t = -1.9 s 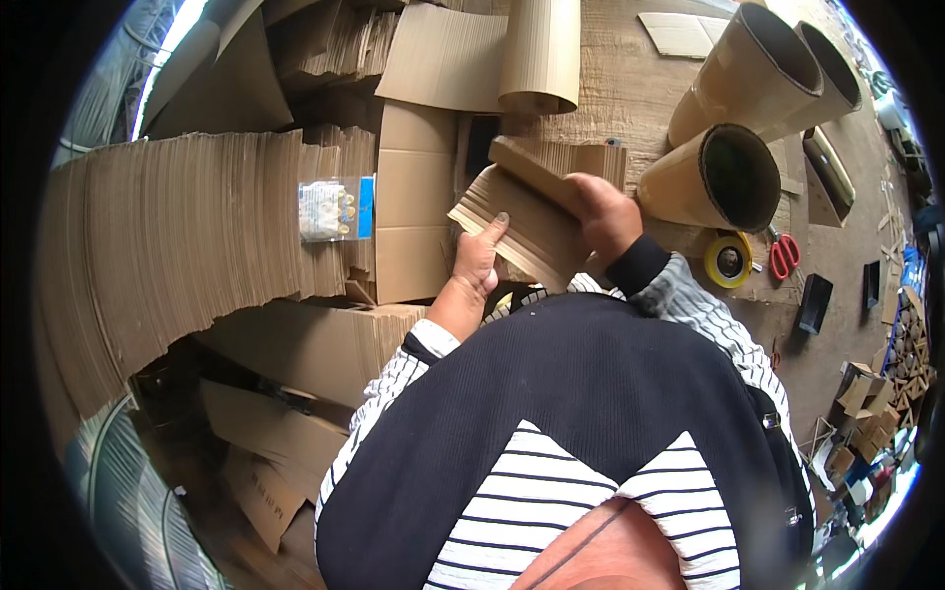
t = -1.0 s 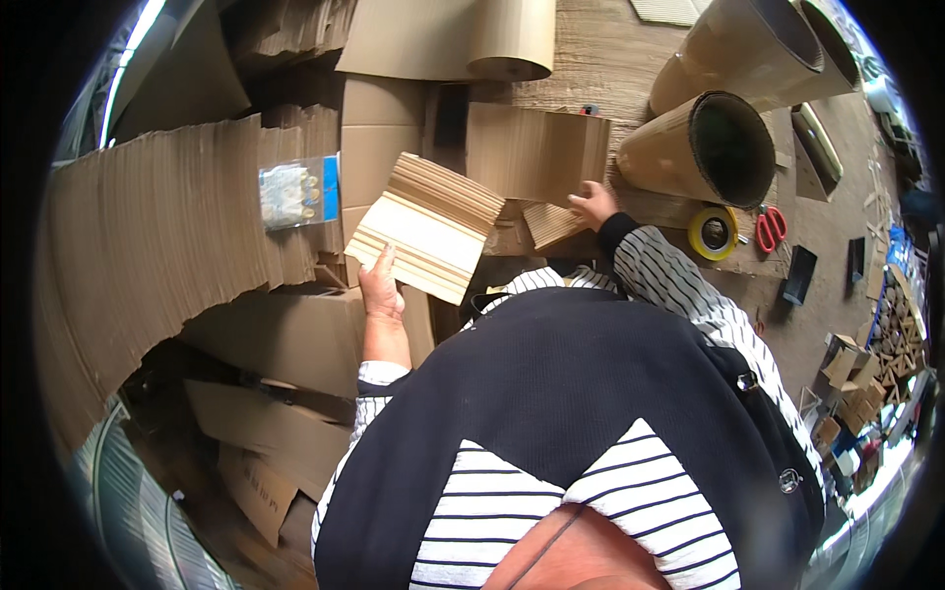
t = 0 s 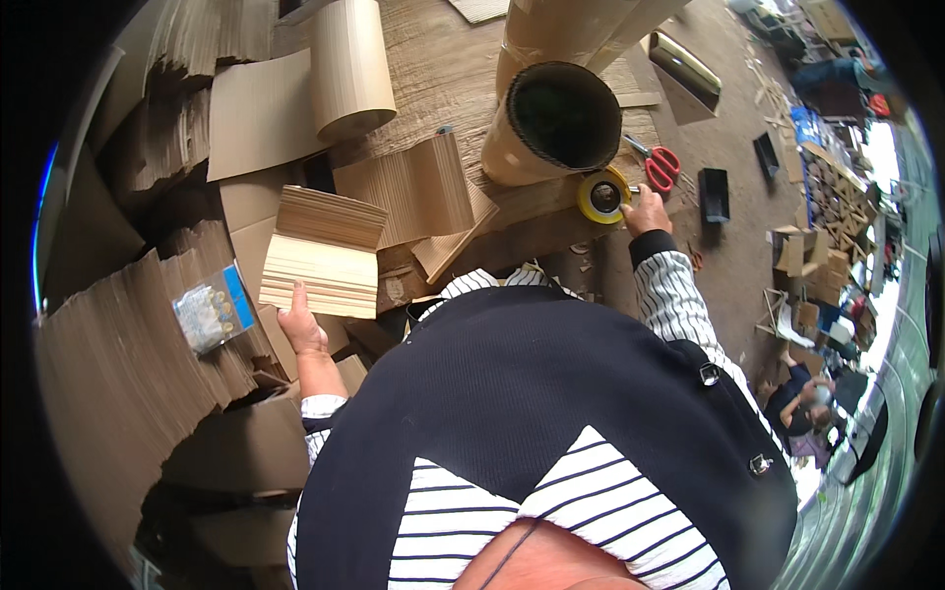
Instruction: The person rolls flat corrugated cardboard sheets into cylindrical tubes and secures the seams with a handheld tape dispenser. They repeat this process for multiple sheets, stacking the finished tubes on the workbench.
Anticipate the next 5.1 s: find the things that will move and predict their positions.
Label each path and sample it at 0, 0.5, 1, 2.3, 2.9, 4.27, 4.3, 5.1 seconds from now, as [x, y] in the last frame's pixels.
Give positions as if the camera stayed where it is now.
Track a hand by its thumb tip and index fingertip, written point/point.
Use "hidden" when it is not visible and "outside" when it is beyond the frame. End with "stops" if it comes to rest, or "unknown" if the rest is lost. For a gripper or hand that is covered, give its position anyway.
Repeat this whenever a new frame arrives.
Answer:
small folded corrugated cardboard sheet: [323, 254] [377, 299] [376, 321] [351, 323] [371, 291] [480, 150] [475, 152] [453, 148]
corrugated cardboard wrapping sheet: [455, 243] [455, 243] [446, 248] [433, 256] [433, 256] [433, 256] [433, 256] [427, 282]
taped cardboard tube: [549, 125] [549, 125] [549, 125] [549, 125] [532, 128] [601, 116] [602, 117] [608, 109]
yellow tape dispenser: [605, 195] [624, 187] [635, 191] stops
left hand: [296, 279]/[295, 275] [352, 338]/[342, 333] [361, 357]/[354, 352] [353, 365]/[354, 348] [360, 333]/[358, 322] [489, 180]/[470, 180] [491, 184]/[461, 178] [445, 314]/[440, 314]
right hand: [622, 205]/[640, 187] [630, 188]/[640, 174] [483, 235]/[478, 212] [522, 241]/[520, 239] [598, 146]/[590, 131] [679, 118]/[674, 104] [679, 119]/[673, 104] [659, 132]/[664, 118]

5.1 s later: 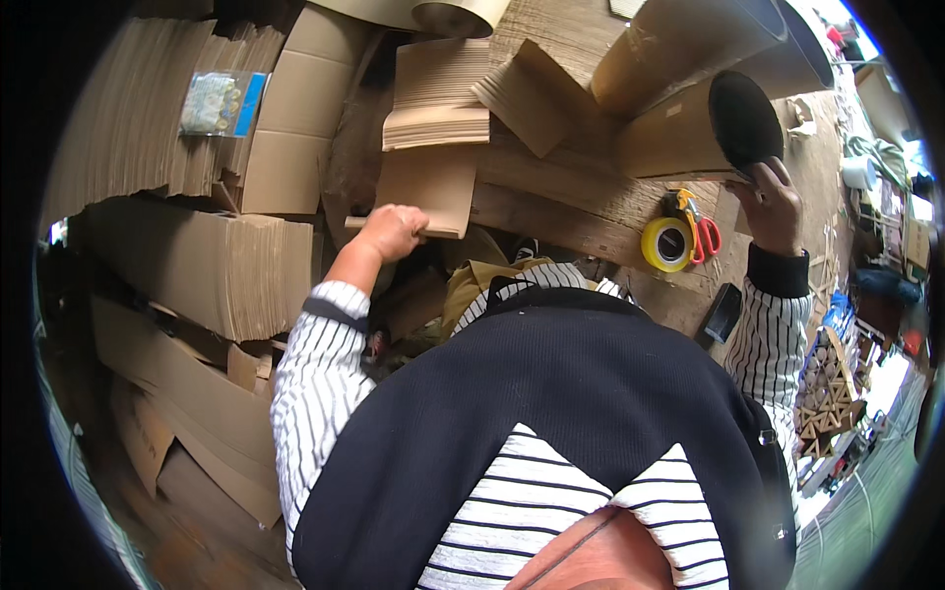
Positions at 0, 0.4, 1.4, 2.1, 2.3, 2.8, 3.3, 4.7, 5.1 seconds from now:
corrugated cardboard wrapping sheet: [424, 192] [528, 198] [437, 156] [436, 167] [439, 163] [430, 155] [438, 146] [726, 65] [693, 35]
taped cardboard tube: [697, 130] [700, 141] [488, 145] [523, 158] [521, 157] [518, 159] [521, 165] [652, 113] [633, 84]
left hand: [420, 236]/[415, 232] [517, 215]/[527, 202] [483, 213]/[490, 201] [491, 222]/[483, 218] [497, 197]/[501, 192] [498, 185]/[502, 185] [495, 181]/[507, 189] [641, 146]/[641, 86] [623, 129]/[613, 82]
right hand: [733, 183]/[745, 173] [736, 195]/[749, 187] [476, 173]/[465, 163] [529, 190]/[500, 124] [526, 191]/[500, 127] [517, 183]/[501, 124] [508, 121]/[510, 113] [648, 155]/[717, 128] [634, 142]/[702, 106]

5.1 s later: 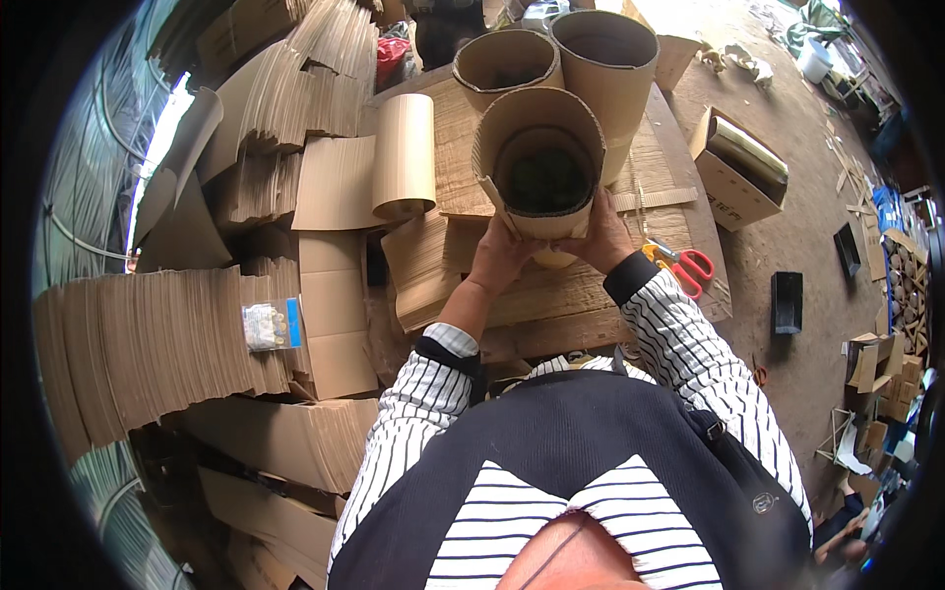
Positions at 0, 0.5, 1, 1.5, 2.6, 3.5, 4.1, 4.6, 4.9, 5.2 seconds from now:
corrugated cardboard wrapping sheet: [539, 121] [534, 131] [413, 328] [423, 356] [427, 343] [451, 343] stops
taped cardboard tube: [545, 186] [546, 203] [476, 330] [460, 343] [493, 324] [523, 318] [507, 326] [504, 325] [505, 327] [487, 337]
yellow tape dispenser: [653, 257] [653, 257] [653, 257] [653, 257] [653, 257] [653, 257] [653, 257] [659, 290] [624, 304] [473, 318]
left hand: [541, 242]/[515, 207] [544, 256]/[521, 221] [497, 349]/[504, 340] [472, 356]/[483, 348] [451, 346]/[428, 311] [459, 342]/[460, 319] [461, 352]/[456, 319] [454, 351]/[451, 317] [462, 353]/[456, 320] [470, 351]/[462, 319]
right hand: [556, 245]/[591, 171] [552, 255]/[573, 186] [497, 341]/[463, 290] [468, 348]/[451, 314] [478, 356]/[443, 317] [479, 347]/[453, 318] [614, 279]/[629, 249] [670, 288]/[682, 273] [631, 303]/[643, 267] [485, 315]/[486, 277]

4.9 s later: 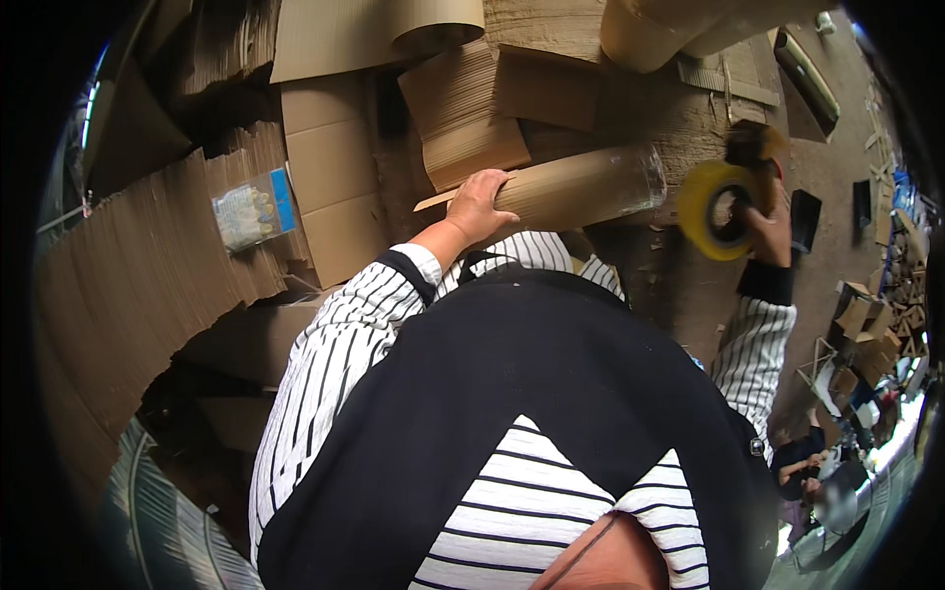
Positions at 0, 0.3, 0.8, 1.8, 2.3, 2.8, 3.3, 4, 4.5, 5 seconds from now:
corrugated cardboard wrapping sheet: [495, 201] [496, 204] [488, 199] [481, 194] [483, 193] [492, 198] [482, 194] stops
taped cardboard tube: [569, 190] [549, 200] [542, 210] [569, 223] [544, 212] [542, 203] [541, 215] [554, 222] [615, 185] [579, 190]
yellow tape dispenser: [728, 198] [543, 186] [506, 186] [518, 183] [485, 187] [502, 173] [496, 169] [498, 168] [482, 188] [509, 218]
left hand: [513, 218]/[506, 177] [524, 216]/[516, 177] [531, 222]/[524, 186] [532, 220]/[530, 185] [530, 214]/[520, 183] [529, 215]/[513, 192] [531, 222]/[522, 188] [532, 219]/[524, 183] [529, 209]/[523, 178] [519, 198]/[521, 178]
right hand: [738, 200]/[749, 164] [581, 181]/[578, 131] [535, 165]/[541, 139] [529, 162]/[545, 150] [521, 163]/[539, 147] [562, 166]/[576, 124] [537, 156]/[554, 122] [521, 149]/[543, 128] [528, 190]/[547, 146] [555, 272]/[559, 212]

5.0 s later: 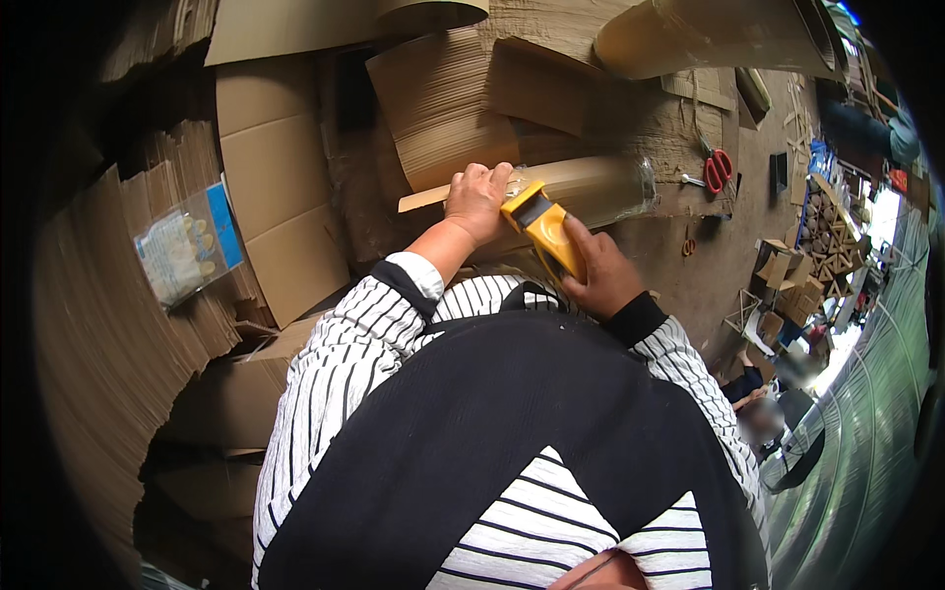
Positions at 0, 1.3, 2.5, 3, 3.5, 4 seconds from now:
corrugated cardboard wrapping sheet: [458, 196] [463, 183] [428, 195] [426, 192] [433, 188] [442, 186]
taped cardboard tube: [571, 192] [564, 185] [515, 183] [506, 175] [517, 178] [550, 171]
yellow tape dispenser: [545, 232] [538, 214] [537, 193] [532, 191] [537, 189] [543, 196]
left hand: [507, 200]/[509, 180] [492, 244]/[499, 238] [497, 206]/[507, 186] [496, 202]/[501, 192] [503, 199]/[515, 176] [506, 204]/[517, 184]
right hand: [568, 278]/[572, 219] [558, 246]/[559, 196] [535, 193]/[539, 143] [531, 194]/[535, 149] [533, 188]/[542, 139] [547, 208]/[560, 158]

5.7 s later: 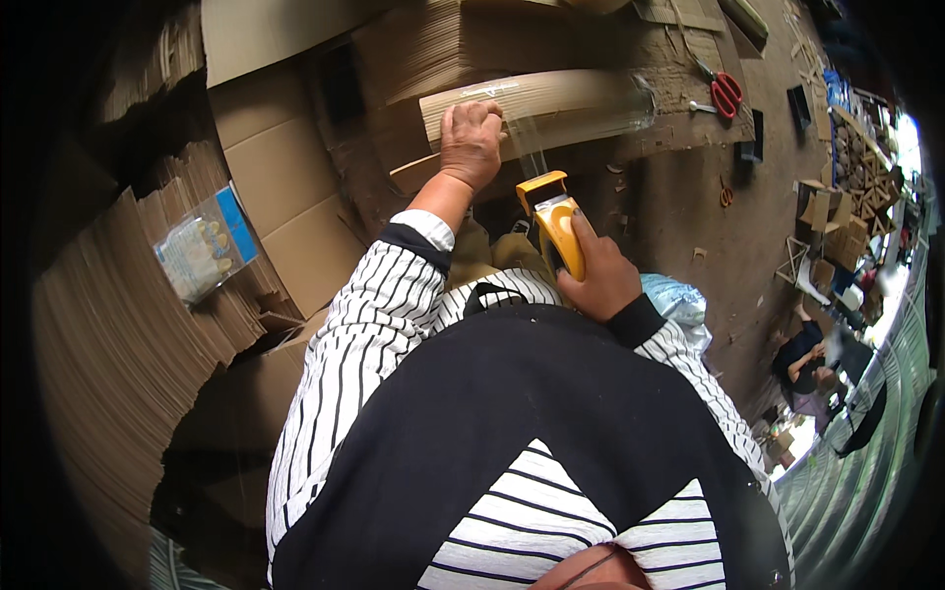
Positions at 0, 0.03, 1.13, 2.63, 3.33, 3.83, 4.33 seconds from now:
corrugated cardboard wrapping sheet: [442, 136] [441, 135] [443, 119] [443, 108] [439, 130] [451, 155] [467, 164]
taped cardboard tube: [542, 109] [542, 109] [533, 94] [541, 95] [533, 116] [538, 135] [542, 156]
yellow tape dispenser: [555, 223] [553, 222] [536, 168] [661, 227] [688, 99] stops
left hand: [502, 132]/[501, 122] [501, 132]/[500, 122] [503, 123]/[500, 103] [517, 110]/[513, 64] [495, 168]/[498, 101] [517, 168]/[495, 120] [510, 158]/[487, 123]
right hand: [567, 274]/[580, 214] [565, 274]/[578, 215] [511, 132]/[529, 135] [670, 223]/[674, 197] [672, 130]/[685, 87] [573, 88]/[559, 68] [519, 131]/[522, 125]

